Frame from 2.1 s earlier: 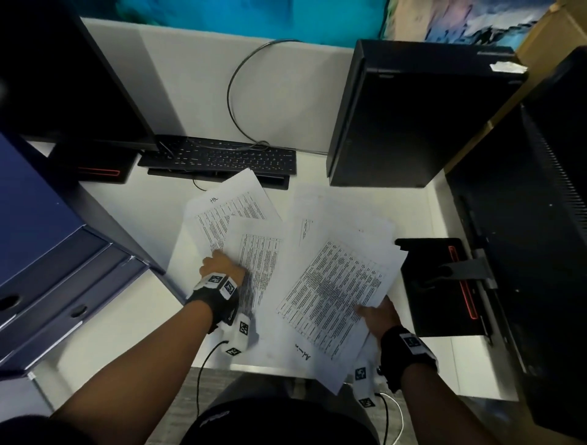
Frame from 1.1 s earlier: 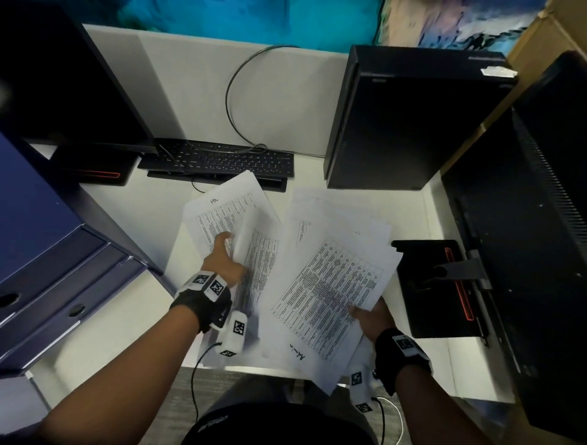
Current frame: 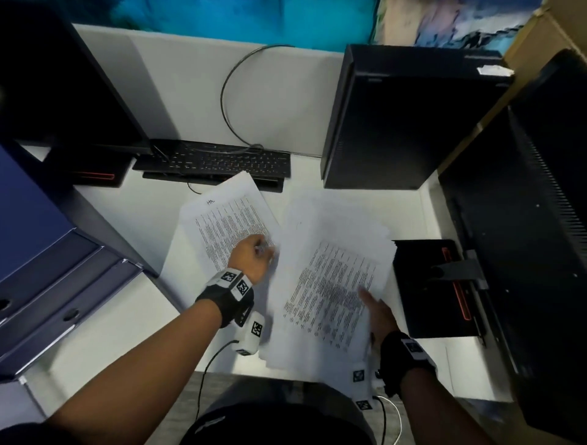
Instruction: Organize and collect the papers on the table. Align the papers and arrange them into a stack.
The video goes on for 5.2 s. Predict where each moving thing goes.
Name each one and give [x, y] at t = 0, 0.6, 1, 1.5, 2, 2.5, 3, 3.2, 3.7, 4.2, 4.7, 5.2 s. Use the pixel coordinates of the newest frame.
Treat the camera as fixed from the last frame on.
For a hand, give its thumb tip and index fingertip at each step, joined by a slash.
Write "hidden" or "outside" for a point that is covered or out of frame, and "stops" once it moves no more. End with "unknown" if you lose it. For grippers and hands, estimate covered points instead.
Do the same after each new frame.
thick stack of printed papers: [328, 289] [323, 287] [323, 288] [320, 310] [326, 287] [333, 174] [328, 207] [327, 205] [320, 219] [322, 221] [325, 221] [328, 220]
thin bunch of printed sheets: [328, 294] [322, 293] [321, 292] [319, 308] hidden hidden hidden hidden hidden hidden hidden hidden
printed sheets marked HR: [231, 225] [231, 225] [229, 233] [279, 190] [323, 291] hidden hidden hidden hidden hidden hidden hidden
left hand: [273, 247]/[264, 237] [237, 261]/[198, 264] [215, 252]/[190, 235] [240, 187]/[231, 163] [289, 284]/[275, 271] [280, 206]/[276, 186] [278, 223]/[261, 182] [275, 213]/[261, 168] [278, 171]/[252, 144] [269, 165]/[267, 150] [256, 149]/[272, 151] [263, 166]/[271, 153]
right hand: [357, 287]/[353, 293] [347, 304]/[352, 297] [346, 303]/[353, 297] [355, 288]/[357, 293] [344, 304]/[348, 285] [362, 245]/[375, 226] [359, 247]/[382, 216] [369, 246]/[387, 204] [394, 216]/[412, 187] [403, 191]/[403, 182] [423, 183]/[401, 186] [423, 189]/[400, 207]

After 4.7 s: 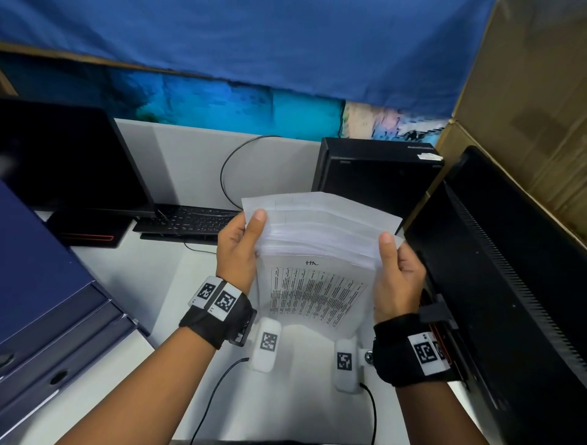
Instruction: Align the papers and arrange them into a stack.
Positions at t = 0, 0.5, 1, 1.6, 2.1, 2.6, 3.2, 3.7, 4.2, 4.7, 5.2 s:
thick stack of printed papers: [317, 266] [319, 266] [318, 267] [318, 271] [315, 280] [311, 280] [311, 274] [308, 275] [308, 265] stops
left hand: [263, 212]/[274, 213] [266, 225]/[272, 215] [259, 208]/[277, 233] [261, 201]/[258, 237] [260, 216]/[271, 221] [278, 319]/[256, 250] [277, 267]/[268, 241] [263, 272]/[260, 227] [266, 272]/[264, 231] [265, 258]/[263, 217] [264, 257]/[260, 216]
right hand: [387, 234]/[372, 237] [388, 240]/[374, 254] [389, 228]/[371, 242] [378, 246]/[377, 254] [382, 251]/[378, 246] [378, 236]/[377, 240] [346, 285]/[358, 262] [344, 292]/[364, 252] [345, 285]/[355, 247] [350, 277]/[356, 243] [347, 274]/[360, 239]

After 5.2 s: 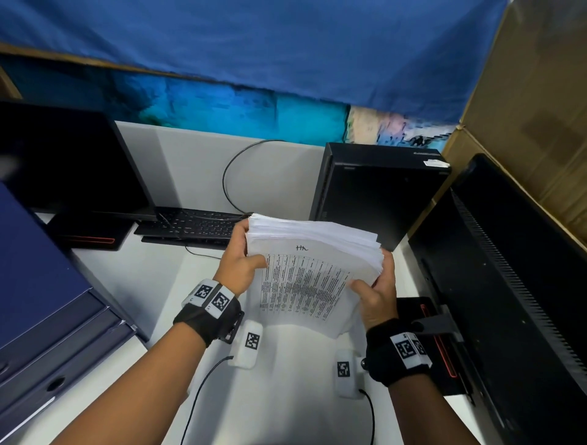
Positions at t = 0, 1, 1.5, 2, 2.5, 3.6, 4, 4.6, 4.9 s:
thick stack of printed papers: [309, 275] [309, 282] [308, 279] [310, 277] [311, 275] [307, 279] [298, 273] [304, 295] [298, 300]
left hand: [265, 266]/[262, 223] [253, 222]/[265, 219] [247, 230]/[260, 220] [273, 270]/[253, 223] [276, 282]/[261, 233] [266, 285]/[258, 254] [273, 247]/[224, 202] [246, 265]/[250, 254] [241, 273]/[241, 253]
right hand: [350, 285]/[364, 249] [373, 245]/[367, 244] [386, 246]/[373, 230] [369, 264]/[377, 237] [370, 262]/[373, 242] [341, 306]/[347, 295] [340, 269]/[341, 258] [370, 281]/[411, 253] [362, 304]/[370, 284]

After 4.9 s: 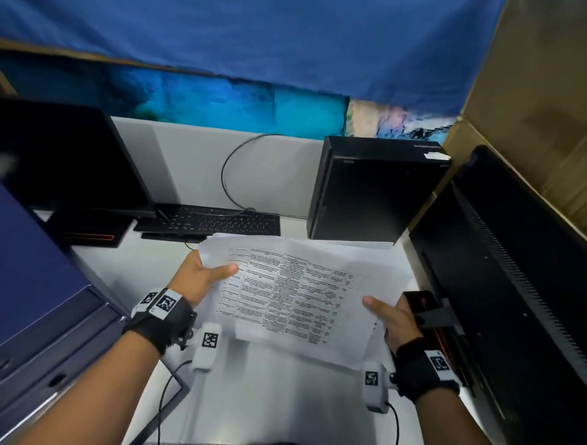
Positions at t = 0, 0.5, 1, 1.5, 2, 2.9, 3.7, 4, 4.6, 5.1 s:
thick stack of printed papers: [298, 295] [298, 293] [301, 298] [300, 292] [300, 290] [300, 288] [293, 305] [286, 296] [294, 291] [296, 286]
left hand: [240, 268]/[240, 249] [238, 289]/[233, 276] [244, 295]/[236, 262] [238, 253]/[237, 250] [239, 251]/[239, 246] [233, 248]/[238, 248] [203, 238]/[205, 265] [193, 233]/[215, 250] [225, 276]/[225, 263] [233, 287]/[233, 273]
right hand: [362, 298]/[370, 278] [353, 300]/[357, 286] [359, 309]/[376, 281] [367, 275]/[376, 267] [369, 266]/[371, 266] [376, 268]/[369, 263] [339, 317]/[353, 281] [343, 294]/[345, 281] [355, 295]/[356, 283] [349, 302]/[360, 289]

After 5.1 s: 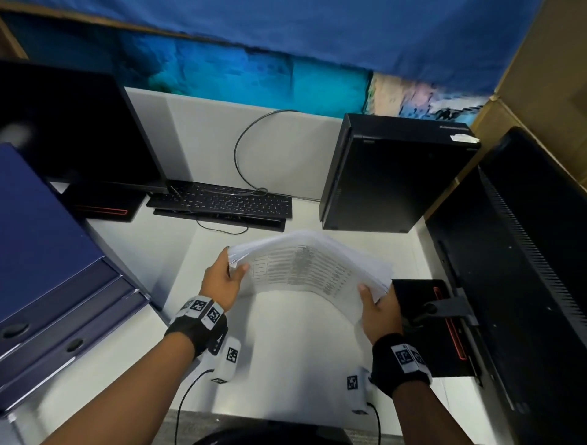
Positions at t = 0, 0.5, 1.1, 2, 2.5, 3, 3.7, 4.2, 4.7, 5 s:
thick stack of printed papers: [307, 268] [308, 270] [308, 272] [307, 273] [303, 270] [305, 269] [316, 243] [315, 252] stops
left hand: [244, 266]/[245, 252] [244, 233]/[247, 233] [238, 233]/[248, 235] [243, 228]/[245, 232] [258, 262]/[244, 246] [256, 259]/[250, 247] [272, 187]/[266, 182] [287, 216]/[273, 203] [268, 192]/[273, 194] [265, 192]/[275, 193]
right hand: [361, 286]/[373, 274] [384, 257]/[386, 262] [383, 266]/[379, 263] [374, 264]/[384, 257] [312, 264]/[330, 228] [314, 281]/[330, 238] [363, 232]/[366, 219] [347, 247]/[369, 227] [376, 199]/[369, 218] [373, 213]/[366, 217]

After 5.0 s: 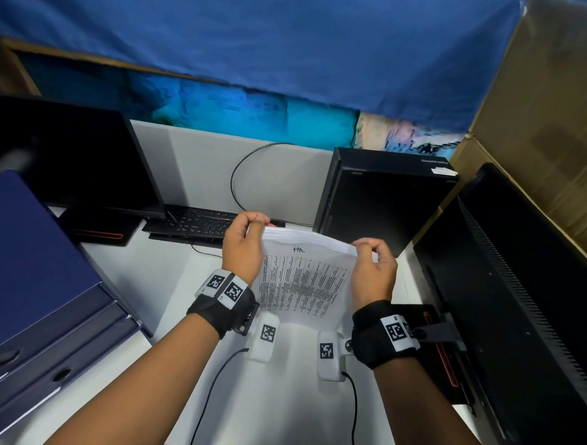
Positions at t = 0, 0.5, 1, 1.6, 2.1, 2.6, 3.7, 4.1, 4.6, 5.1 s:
thick stack of printed papers: [305, 278] [302, 279] [304, 280] [303, 277] [302, 278] [314, 270] [319, 285] [323, 289] [317, 288] [315, 283]
left hand: [260, 220]/[269, 221] [272, 252]/[261, 238] [280, 254]/[262, 235] [263, 225]/[267, 226] [280, 262]/[270, 236] [274, 260]/[277, 237] [296, 263]/[277, 248] [273, 237]/[284, 239] [290, 280]/[275, 257] [288, 284]/[280, 267]
right hand: [361, 241]/[355, 245] [342, 270]/[360, 256] [333, 279]/[361, 258] [360, 241]/[359, 242] [345, 236]/[353, 219] [251, 259]/[269, 215] [353, 272]/[369, 264] [380, 253]/[370, 254] [351, 293]/[365, 269] [353, 284]/[355, 275]

